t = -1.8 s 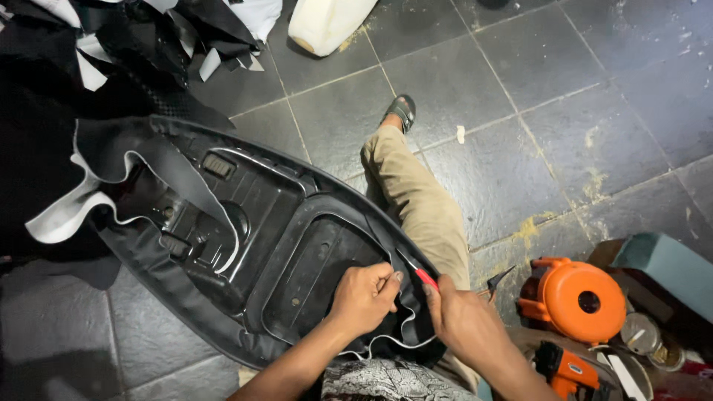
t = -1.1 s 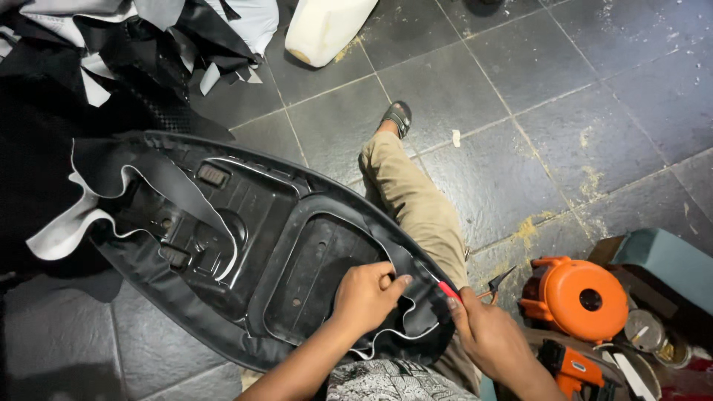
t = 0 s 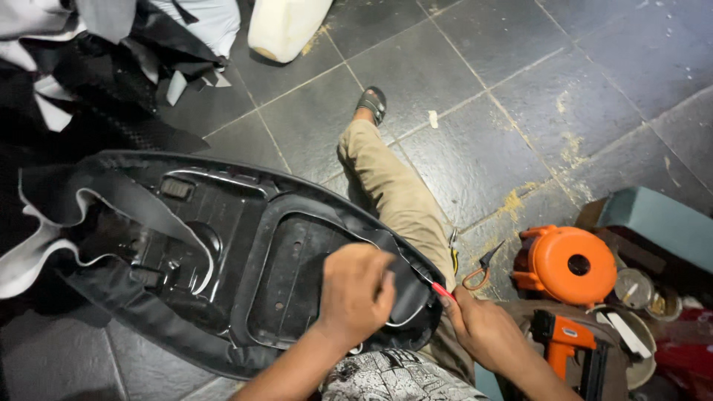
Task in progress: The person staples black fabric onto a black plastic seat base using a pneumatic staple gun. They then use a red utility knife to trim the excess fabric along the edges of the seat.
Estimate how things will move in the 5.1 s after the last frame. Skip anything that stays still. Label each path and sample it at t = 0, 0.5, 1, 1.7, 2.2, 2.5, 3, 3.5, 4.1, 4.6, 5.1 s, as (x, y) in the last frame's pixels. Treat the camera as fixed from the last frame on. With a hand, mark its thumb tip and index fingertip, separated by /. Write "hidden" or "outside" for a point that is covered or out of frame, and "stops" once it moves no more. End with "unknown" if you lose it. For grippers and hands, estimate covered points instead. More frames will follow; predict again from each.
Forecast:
black plastic seat base with black fabric cover: (245, 263) (244, 261) (250, 255) (242, 258) (247, 258) (250, 254) (251, 253) (250, 254) (242, 258) (245, 253) (251, 249)
red utility knife: (442, 292) (444, 296) (450, 304) (455, 312) (449, 308) (449, 312) (442, 310) (447, 311) (450, 320) stops
left hand: (390, 282)/(384, 261) (409, 293)/(412, 293) (410, 303)/(405, 300) (423, 298)/(417, 290) (409, 300)/(408, 304) (413, 298)/(410, 298) (415, 302)/(414, 297) (409, 294)/(422, 280) (426, 304)/(414, 282) (415, 297)/(422, 287) (425, 293)/(428, 286)
right hand: (446, 312)/(461, 316) (449, 315)/(462, 321) (453, 320)/(466, 328) (460, 329)/(465, 345) (451, 323)/(459, 334) (451, 327)/(454, 335) (444, 326)/(447, 338) (449, 329)/(455, 346) (455, 335)/(451, 353) (456, 333)/(449, 348) (445, 337)/(444, 341)

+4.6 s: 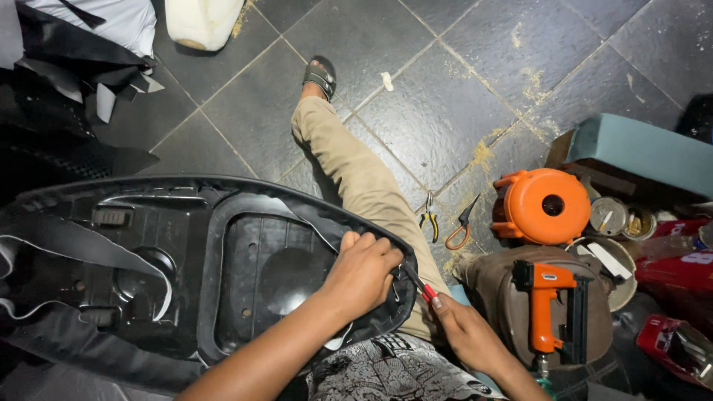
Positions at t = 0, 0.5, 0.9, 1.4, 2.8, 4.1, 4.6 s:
black plastic seat base with black fabric cover: (198, 281) (200, 277) (201, 277) (200, 283) (202, 282) (197, 294) (176, 305)
red utility knife: (429, 294) (426, 294) (421, 289) (425, 304) (426, 324) (415, 340) (442, 316)
left hand: (390, 282)/(395, 271) (396, 279)/(397, 272) (393, 277)/(403, 269) (384, 271)/(395, 261) (392, 295)/(391, 295) (411, 312)/(406, 314) (348, 277)/(337, 254)
right hand: (437, 308)/(434, 323) (429, 312)/(429, 316) (424, 310)/(426, 321) (428, 322)/(429, 335) (424, 347)/(425, 340) (406, 352)/(408, 357) (454, 351)/(433, 304)

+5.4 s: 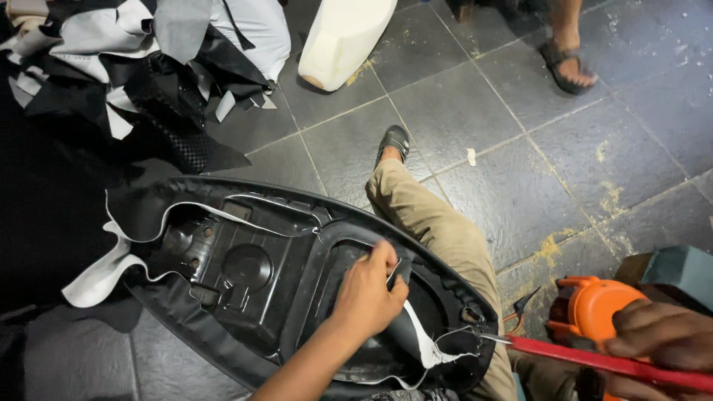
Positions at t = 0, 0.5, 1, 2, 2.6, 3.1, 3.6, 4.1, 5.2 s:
black plastic seat base with black fabric cover: (295, 292) (291, 292) (290, 285) (286, 285) (281, 286) (291, 283) (305, 281) (286, 285) (363, 107)
red utility knife: (607, 363) (490, 241) (437, 225) (398, 219) (362, 199) (358, 198) (344, 185) (430, 184) (556, 311)
left hand: (396, 283)/(390, 277) (430, 285)/(411, 298) (433, 305)/(424, 321) (422, 318)/(416, 333) (427, 344)/(420, 351) (437, 356)/(422, 357) (439, 341)/(451, 315) (418, 346)/(405, 329) outside
right hand: (605, 389)/(652, 364) (514, 246)/(496, 188) (466, 230)/(421, 229) (410, 222)/(384, 228) (374, 204)/(354, 209) (364, 196)/(348, 207) (352, 188)/(337, 198) (472, 173)/(407, 185) (598, 358)/(595, 333)

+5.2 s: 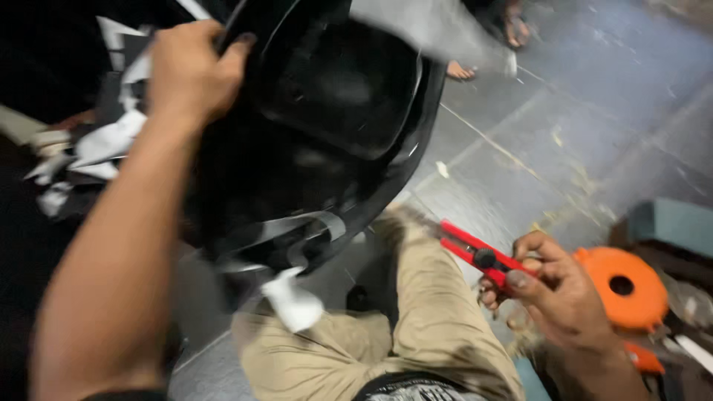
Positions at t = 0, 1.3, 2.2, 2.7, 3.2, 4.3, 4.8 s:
black plastic seat base with black fabric cover: (301, 139) (369, 282) (277, 296) (276, 304) (285, 301) (255, 313) (241, 314)
red utility knife: (479, 255) (270, 185) (246, 246) (221, 269) (229, 271) stops
left hand: (252, 45)/(227, 65) (256, 333)/(260, 308) (210, 328)/(203, 327) (198, 329)/(207, 344) (212, 312)/(211, 315) (208, 315)/(206, 313) (200, 320)/(204, 312)
right hand: (515, 282)/(515, 266) (290, 212)/(291, 209) (267, 258)/(255, 239) (246, 276)/(229, 260) (255, 277)/(233, 260) (273, 257)/(229, 269) (276, 255)/(231, 268)

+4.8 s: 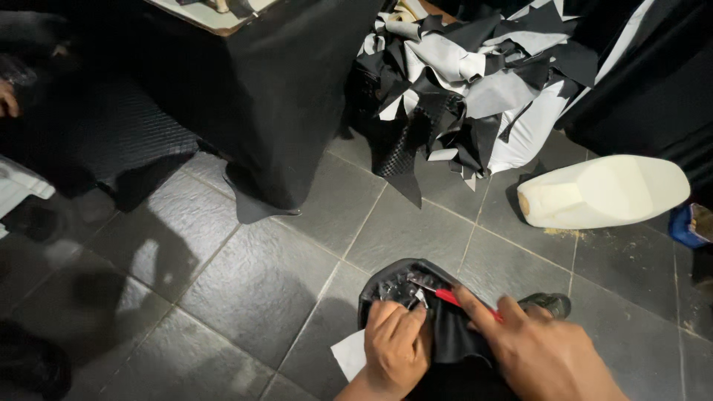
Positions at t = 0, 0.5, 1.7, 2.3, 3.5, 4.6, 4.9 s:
black plastic seat base with black fabric cover: (462, 379) (475, 389) (470, 383) (473, 389) outside outside outside
red utility knife: (455, 299) (461, 296) (461, 299) (456, 300) (480, 325) (508, 355) (522, 362)
left hand: (423, 323)/(427, 317) (434, 341)/(434, 342) (426, 310)/(419, 315) (436, 325)/(430, 328) (421, 314)/(406, 319) (424, 336)/(409, 345) (434, 340)/(420, 348)
right hand: (507, 346)/(463, 298) (511, 339)/(472, 291) (484, 346)/(475, 296) (506, 355)/(468, 302) (533, 384)/(491, 322) outside/(492, 347) outside/(503, 356)

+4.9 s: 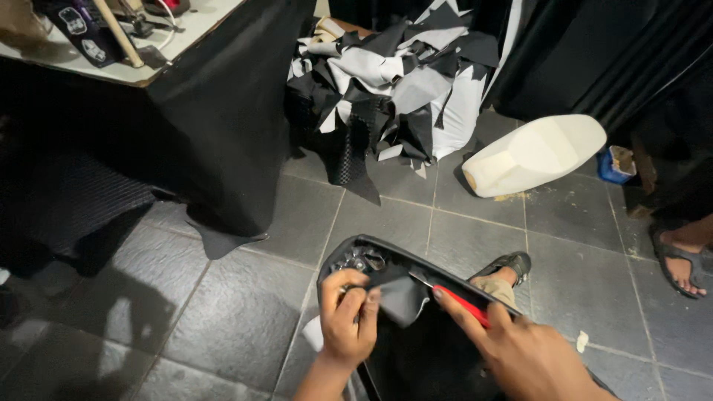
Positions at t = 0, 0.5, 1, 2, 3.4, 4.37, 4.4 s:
black plastic seat base with black fabric cover: (451, 374) (456, 378) (463, 380) outside (525, 400) outside outside
red utility knife: (461, 304) (462, 299) (475, 313) (550, 355) (558, 376) outside outside
left hand: (375, 300)/(367, 311) (409, 301)/(398, 294) (411, 318)/(401, 320) (395, 342)/(382, 341) outside (337, 312)/(336, 318) (336, 308)/(333, 318)
right hand: (497, 345)/(443, 302) (502, 336)/(439, 291) (518, 362)/(460, 309) outside/(530, 347) outside/(545, 371) outside outside

